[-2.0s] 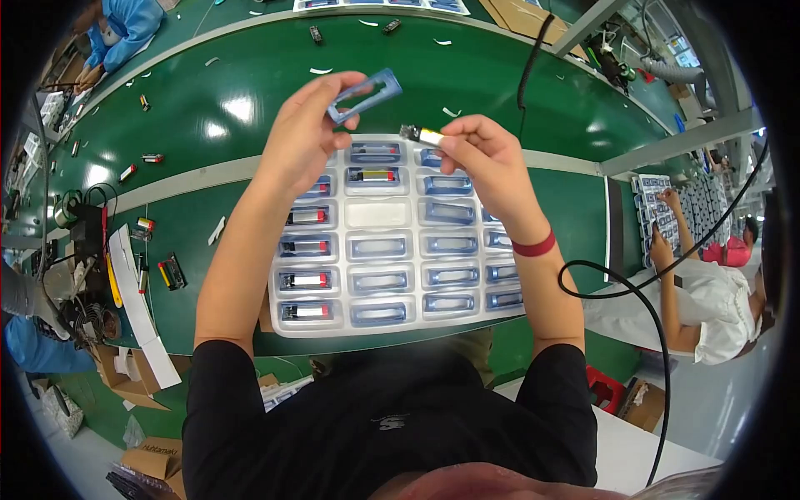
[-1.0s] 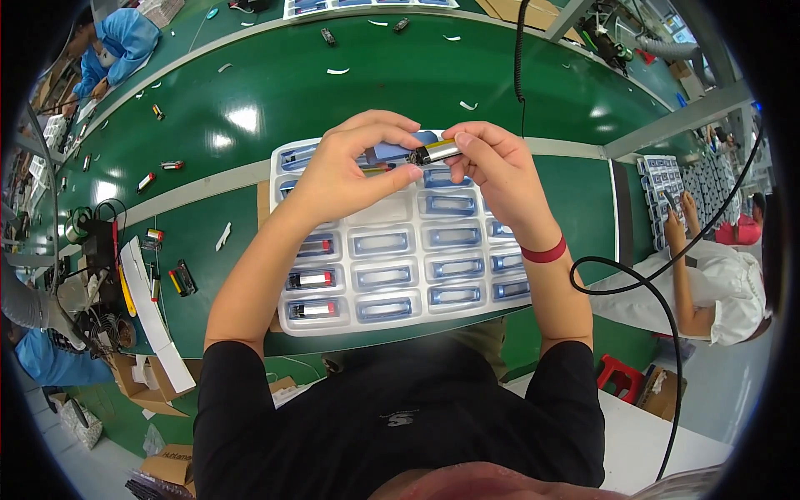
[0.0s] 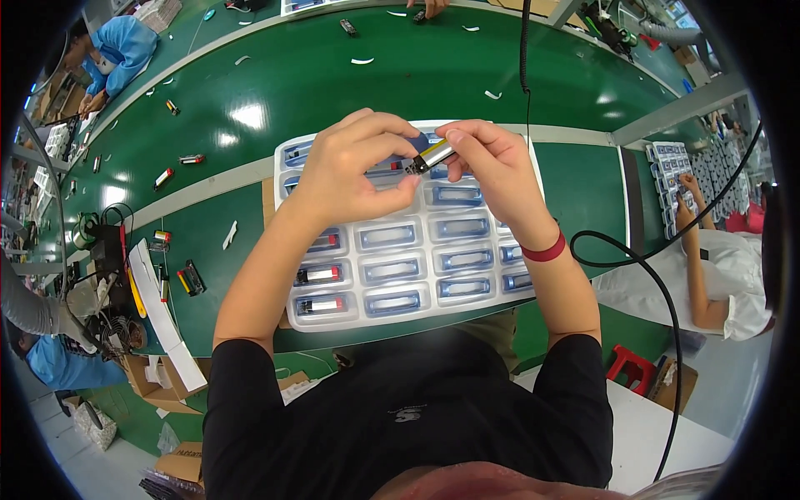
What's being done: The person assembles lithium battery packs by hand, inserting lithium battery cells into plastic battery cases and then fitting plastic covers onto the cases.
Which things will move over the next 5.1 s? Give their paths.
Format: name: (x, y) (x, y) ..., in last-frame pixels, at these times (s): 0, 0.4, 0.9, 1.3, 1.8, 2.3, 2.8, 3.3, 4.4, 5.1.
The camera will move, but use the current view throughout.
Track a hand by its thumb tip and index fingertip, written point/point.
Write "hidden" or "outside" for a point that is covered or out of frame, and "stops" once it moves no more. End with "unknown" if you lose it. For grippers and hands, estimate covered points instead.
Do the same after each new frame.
blue plastic battery case: (402, 145) (407, 148) (410, 134) (421, 142) (419, 128) (431, 140) (389, 169) hidden (382, 196) (382, 196)
silver and yellow battery cell: (432, 156) (434, 159) (442, 139) (425, 142) (420, 133) (404, 151) (389, 169) hidden (383, 196) (383, 196)
blue plastic battery case: (388, 234) (388, 234) (388, 234) (388, 234) (388, 234) (388, 234) (388, 234) hidden (349, 122) (362, 171)
silver battery cell with red tip: (191, 159) (191, 159) (191, 159) (191, 159) (191, 159) (191, 159) (191, 159) (191, 159) (483, 100) (435, 167)
left hand: (410, 177)/(407, 154) (410, 178)/(408, 159) (384, 125)/(415, 118) (392, 128)/(427, 123) (414, 141)/(425, 122) (410, 156)/(425, 128) (367, 153)/(371, 127) (384, 240)/(386, 240) (395, 147)/(379, 107) (396, 178)/(385, 165)
right hand: (453, 135)/(436, 134) (452, 140)/(437, 139) (465, 145)/(458, 130) (447, 143)/(450, 131) (440, 142)/(444, 128) (451, 152)/(445, 126) (415, 177)/(414, 165) (353, 133)/(354, 124) (482, 123)/(470, 114) (440, 172)/(430, 162)

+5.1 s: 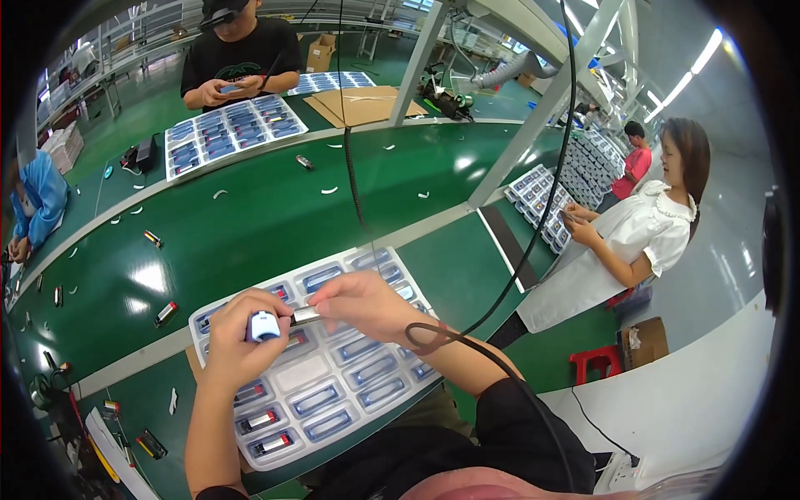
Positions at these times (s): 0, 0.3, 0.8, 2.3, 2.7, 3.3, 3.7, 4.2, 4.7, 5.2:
blue plastic battery case: (262, 326) (256, 267) (276, 281) (289, 282) (295, 295) (300, 370) stops
silver battery cell with red tip: (306, 314) (311, 274) (269, 289) hidden hidden (303, 369) stops
blue plastic battery case: (314, 399) (314, 399) (314, 399) (314, 399) (314, 399) (314, 399) (314, 399) (249, 291) (253, 309) (270, 275)
silver battery cell with red tip: (165, 312) (165, 312) (165, 312) (165, 312) (165, 312) (221, 277) (308, 264) (319, 274) (306, 291) (326, 266)
left hand: (289, 323)/(278, 316) (277, 287)/(252, 245) (291, 297)/(285, 259) (268, 290)/(277, 267) (274, 309)/(282, 287) (292, 380)/(292, 370) (306, 402)/(305, 383) (296, 307)/(273, 291) (299, 302)/(273, 307) (268, 278)/(271, 271)
right hand: (322, 307)/(312, 301) (356, 263)/(348, 246) (301, 276)/(303, 262) (305, 286)/(291, 271) (313, 299)/(295, 285) (232, 272)/(226, 272) (313, 269)/(303, 257) (340, 278)/(323, 267) (331, 293)/(311, 284) (341, 273)/(333, 258)

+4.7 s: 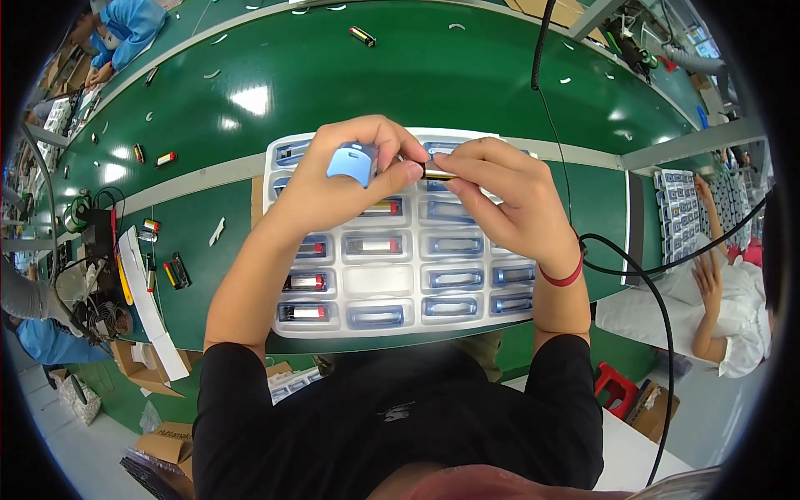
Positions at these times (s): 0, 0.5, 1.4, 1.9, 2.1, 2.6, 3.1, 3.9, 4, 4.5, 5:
blue plastic battery case: (351, 164) (388, 130) (419, 157) (421, 148) (417, 145) (435, 147) (434, 156) (382, 283) (376, 277) stops
silver battery cell with red tip: (438, 172) (476, 151) (424, 158) (425, 154) (421, 154) hidden hidden (383, 283) (379, 277) stops
silver and yellow battery cell: (166, 157) (166, 157) (166, 157) (166, 157) (166, 157) (166, 157) (166, 157) (230, 133) (233, 128) (245, 132) (311, 86)
left hand: (416, 178)/(379, 172) (386, 132)/(391, 125) (386, 104)/(434, 128) (415, 157)/(439, 138) (406, 161)/(430, 132) (405, 160)/(430, 128) (420, 164)/(436, 135) (221, 132)/(220, 117) (234, 129)/(232, 115) (236, 139)/(241, 126) (306, 102)/(310, 79)
right hand: (460, 184)/(441, 162) (482, 166)/(482, 143) (464, 171)/(454, 157) (451, 171)/(439, 154) (450, 162)/(442, 135) (467, 159)/(458, 132) (466, 168)/(460, 136) (410, 278)/(409, 270) (408, 275)/(409, 267) unknown

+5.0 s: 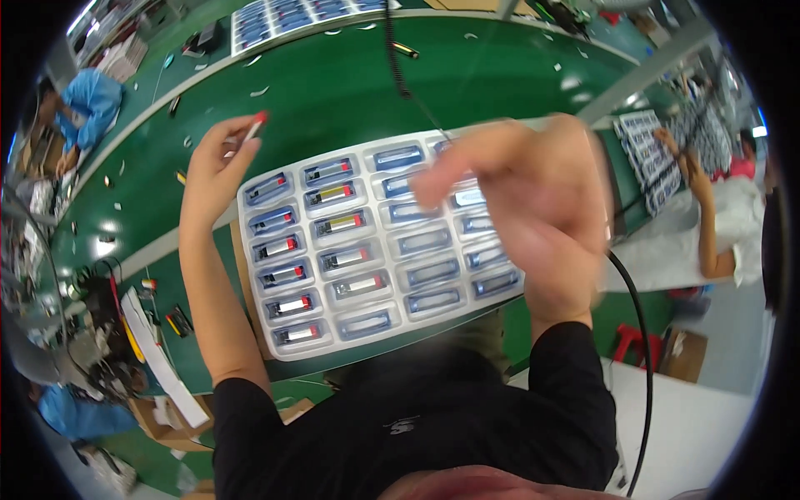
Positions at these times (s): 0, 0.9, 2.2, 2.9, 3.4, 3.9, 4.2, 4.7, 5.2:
blue plastic battery case: (364, 324) (369, 324) (287, 189) (340, 167) (343, 178) (338, 178) (343, 163) (350, 173) (344, 329)
silver and yellow battery cell: (252, 129) (451, 103) (372, 183) (378, 155) (344, 177) (341, 177) (353, 166) hidden hidden
left hand: (257, 144)/(257, 122) (361, 348)/(356, 338) (354, 195)/(317, 188) (343, 168)/(358, 139) (320, 150)/(370, 150) (328, 153)/(370, 145) (352, 181)/(365, 145) (339, 187)/(348, 150) (272, 186)/(265, 151)
right hand: (511, 254)/(524, 212) (448, 112)/(439, 99) (403, 189)/(391, 168) (420, 159)/(408, 133) (391, 181)/(373, 163) (389, 171)/(367, 158) (386, 158)/(375, 132) (387, 169)/(373, 151) (387, 319)/(385, 314)

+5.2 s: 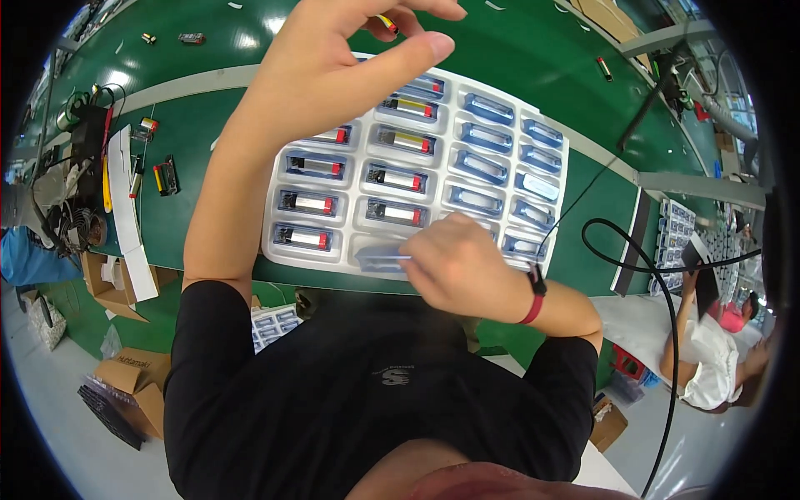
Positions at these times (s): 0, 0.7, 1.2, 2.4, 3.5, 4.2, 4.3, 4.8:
blue plastic battery case: (489, 109) (489, 109) (489, 109) (440, 54) (464, 87) (481, 86) (480, 83) (473, 69)
silver and yellow battery cell: (388, 22) (404, 23) (540, 64) (525, 92) (547, 78) (495, 85) (493, 83) (481, 75)
left hand: (438, 59)/(464, 20) (438, 224)/(442, 205) (415, 107)/(439, 110) (470, 104)/(449, 78) (445, 72)/(469, 66) (456, 43)/(486, 72) (454, 42)/(485, 69) (463, 84)/(479, 58)
right hand: (414, 263)/(417, 257) (416, 26)/(433, 19) (545, 73)/(541, 64) (525, 91)/(512, 87) (555, 96)/(547, 71) (504, 95)/(512, 84) (499, 95)/(509, 83) (496, 93)/(510, 73)

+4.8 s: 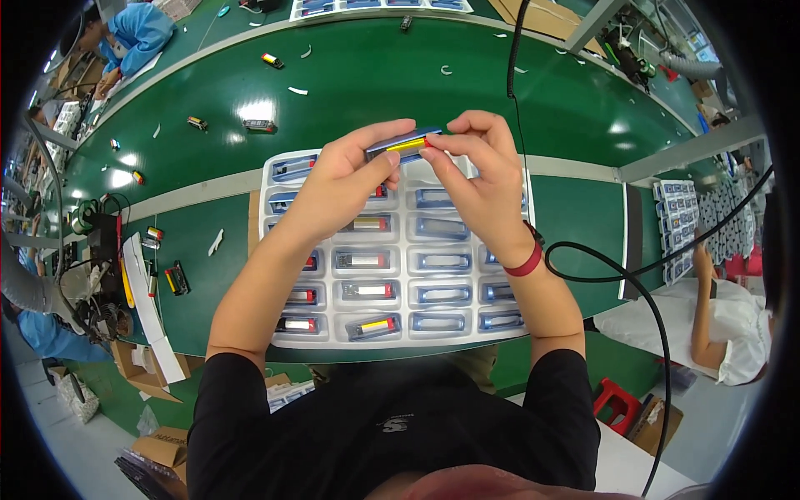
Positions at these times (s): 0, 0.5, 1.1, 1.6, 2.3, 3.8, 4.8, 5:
blue plastic battery case: (402, 141) (416, 151) (412, 162) (432, 174) (437, 164) hidden hidden hidden
silver and yellow battery cell: (406, 147) hidden hidden (433, 174) (441, 164) hidden hidden hidden
blue plastic battery case: (435, 197) (435, 197) (435, 197) (435, 197) (420, 202) (404, 145) (410, 157) (407, 154)
silver and yellow battery cell: (259, 125) (259, 125) (259, 125) (259, 125) (259, 125) (449, 154) (413, 159) (402, 158)
left hand: (399, 158)/(412, 126) (395, 166)/(412, 140) (393, 177)/(408, 148) (413, 225)/(429, 217) (417, 210)/(424, 205) (394, 171)/(407, 124) (415, 194)/(424, 134) (416, 189)/(422, 130)
right hand: (433, 155)/(437, 133) (439, 162)/(437, 133) (451, 178)/(434, 148) (451, 174)/(452, 167) (438, 135)/(434, 127) (462, 166)/(451, 131) (443, 156)/(453, 135) (443, 155)/(455, 136)

